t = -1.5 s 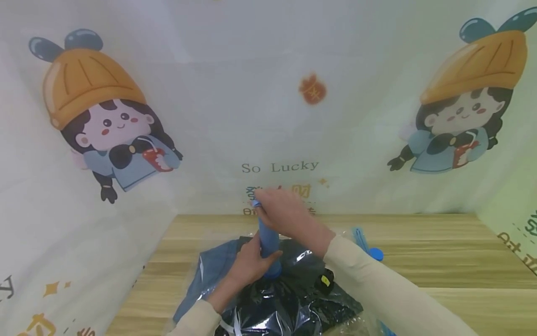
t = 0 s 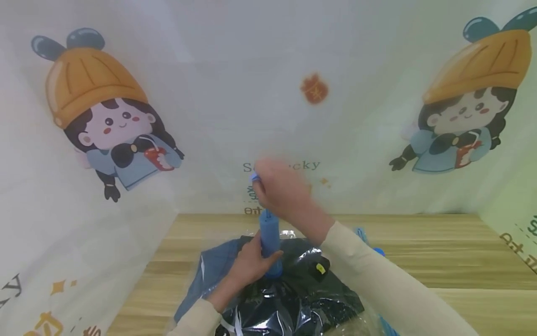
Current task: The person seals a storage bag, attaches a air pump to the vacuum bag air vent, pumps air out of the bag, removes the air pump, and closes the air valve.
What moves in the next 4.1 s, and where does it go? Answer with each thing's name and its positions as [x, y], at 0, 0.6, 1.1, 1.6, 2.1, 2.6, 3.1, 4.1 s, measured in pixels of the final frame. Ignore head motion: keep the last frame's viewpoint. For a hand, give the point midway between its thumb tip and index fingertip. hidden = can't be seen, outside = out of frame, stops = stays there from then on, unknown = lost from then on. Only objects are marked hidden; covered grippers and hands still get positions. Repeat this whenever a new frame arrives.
right hand: [254, 178] [255, 204] [252, 185] [247, 148] [248, 150] [253, 190] [253, 206] [249, 147]

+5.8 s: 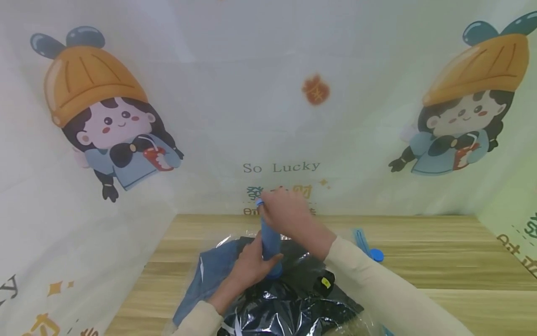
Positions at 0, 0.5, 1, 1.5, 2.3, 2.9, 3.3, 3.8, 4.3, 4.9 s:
blue hand air pump: [269, 239] [271, 231] [271, 228] [270, 229] [268, 237] [268, 237] [269, 231] [269, 229] [269, 231] [269, 238]
right hand: [259, 203] [258, 166] [255, 147] [255, 158] [259, 199] [258, 197] [256, 175] [253, 148] [254, 168] [257, 199]

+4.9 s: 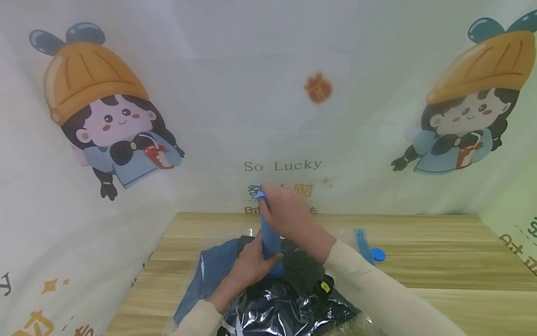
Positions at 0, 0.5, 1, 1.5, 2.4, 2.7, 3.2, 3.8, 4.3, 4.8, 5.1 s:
right hand: [259, 198] [259, 203] [258, 184] [254, 153] [258, 176] [258, 191] [259, 203] [257, 184] [254, 150] [256, 158] [255, 178]

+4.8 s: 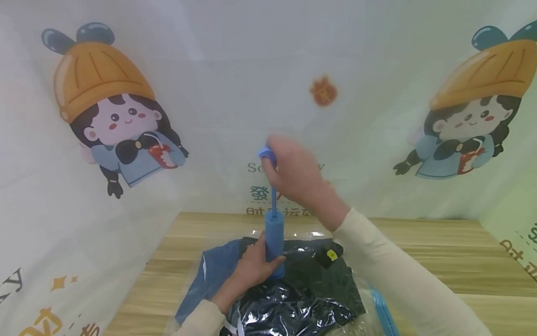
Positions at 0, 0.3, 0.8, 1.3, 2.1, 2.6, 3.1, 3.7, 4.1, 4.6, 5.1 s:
blue hand air pump: [274, 229] [274, 232] [272, 239] [273, 241] [274, 229] [274, 229] [274, 236] [274, 238] [274, 231] stops
right hand: [261, 159] [260, 179] [261, 202] [262, 205] [258, 157] [259, 161] [263, 195] [265, 200] [263, 175] [263, 156] [263, 180]

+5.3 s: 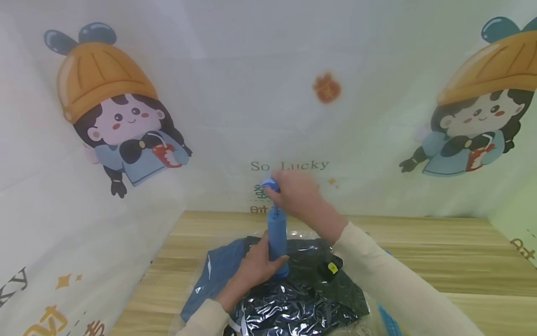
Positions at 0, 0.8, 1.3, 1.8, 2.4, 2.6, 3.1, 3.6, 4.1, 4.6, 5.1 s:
right hand: [266, 189] [265, 202] [266, 187] [266, 158] [266, 174] [266, 191] [265, 204] [266, 188] [267, 157] [267, 171] [265, 202]

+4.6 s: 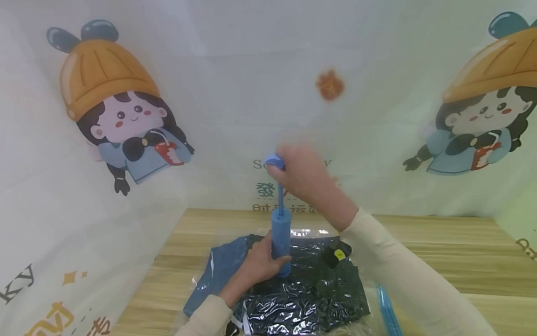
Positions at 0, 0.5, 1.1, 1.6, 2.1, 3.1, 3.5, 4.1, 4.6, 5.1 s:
blue hand air pump: [281, 229] [280, 237] [279, 236] [279, 230] [278, 226] [280, 228] [278, 239] stops
left hand: [279, 238] [277, 236] [277, 235] [279, 237] [278, 239] [279, 241] [278, 238] [278, 238] [276, 241] [269, 260]
right hand: [270, 169] [267, 200] [267, 199] [266, 172] [265, 145] [274, 148] [268, 200] [268, 204] [266, 213] [267, 226]

